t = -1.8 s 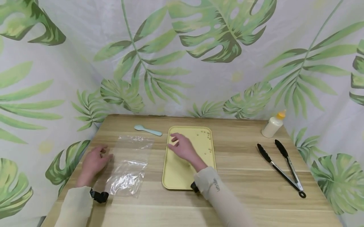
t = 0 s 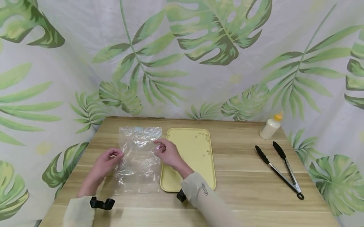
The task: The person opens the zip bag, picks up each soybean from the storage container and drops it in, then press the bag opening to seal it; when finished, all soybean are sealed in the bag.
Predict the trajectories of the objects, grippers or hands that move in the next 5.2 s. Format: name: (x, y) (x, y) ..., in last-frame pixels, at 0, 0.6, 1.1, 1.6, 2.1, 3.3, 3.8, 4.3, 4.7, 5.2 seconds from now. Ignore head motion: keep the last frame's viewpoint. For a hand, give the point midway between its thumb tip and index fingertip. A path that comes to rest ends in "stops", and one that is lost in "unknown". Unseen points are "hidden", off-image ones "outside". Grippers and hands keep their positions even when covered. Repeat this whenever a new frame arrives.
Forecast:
clear plastic zip bag: (139, 160) (163, 149) (175, 144) (173, 145) (171, 146) (158, 156) (153, 155) (155, 155) (150, 152) (148, 157)
left hand: (118, 154) (139, 146) (153, 140) (155, 136) (152, 137) (149, 133) (146, 135) (142, 137) (135, 140) (139, 138)
right hand: (149, 147) (174, 140) (185, 139) (186, 125) (181, 128) (159, 142) (154, 145) (146, 152) (140, 151) (144, 147)

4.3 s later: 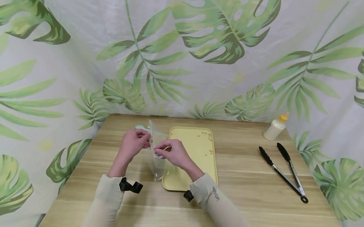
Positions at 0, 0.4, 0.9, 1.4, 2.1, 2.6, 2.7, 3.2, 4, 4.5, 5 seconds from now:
clear plastic zip bag: (158, 153) (153, 150) (151, 155) (151, 157) (153, 159) (152, 162) stops
left hand: (145, 135) (137, 138) (142, 136) (147, 138) (151, 139) (152, 142) stops
right hand: (149, 150) (143, 149) (146, 145) (148, 148) (153, 155) (154, 156) (154, 156) (154, 158) (154, 160) (155, 159) (158, 154)

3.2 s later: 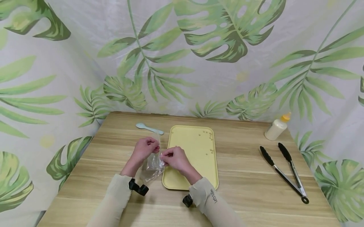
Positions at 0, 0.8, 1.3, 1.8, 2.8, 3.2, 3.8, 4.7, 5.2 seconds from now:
right hand: (155, 157) (154, 158) (155, 158) (159, 153) (157, 149) (160, 151) (157, 150) (163, 148) (160, 146)

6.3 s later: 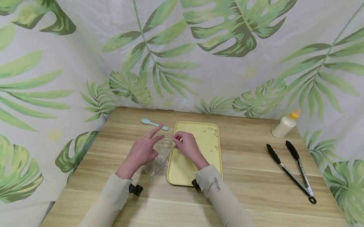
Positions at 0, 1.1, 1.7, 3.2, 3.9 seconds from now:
right hand: (167, 139) (168, 141) (199, 140) (204, 150) (204, 149)

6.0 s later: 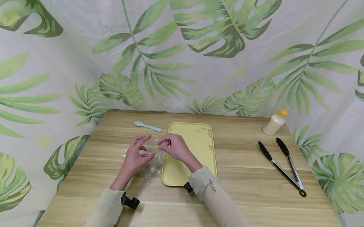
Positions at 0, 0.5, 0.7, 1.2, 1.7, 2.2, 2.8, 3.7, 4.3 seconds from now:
soybean: (189, 162) (189, 162) (189, 162) (189, 162) (189, 162) (189, 163) (184, 155) (158, 146) hidden
right hand: (152, 145) (167, 142) (176, 145) (183, 160) (183, 162) (183, 162) (179, 155) (153, 145) (155, 145)

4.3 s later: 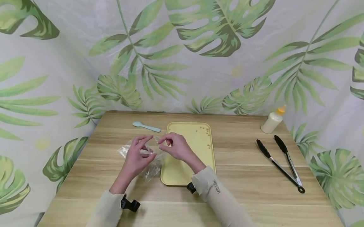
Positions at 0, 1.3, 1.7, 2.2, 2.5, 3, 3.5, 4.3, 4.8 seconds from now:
soybean: (209, 148) (209, 148) (209, 147) (209, 148) (209, 149) (209, 148) (206, 146) (169, 149) (161, 149)
right hand: (154, 145) (202, 146) (202, 148) (203, 148) (203, 149) (202, 149) (200, 145) (164, 149) (156, 149)

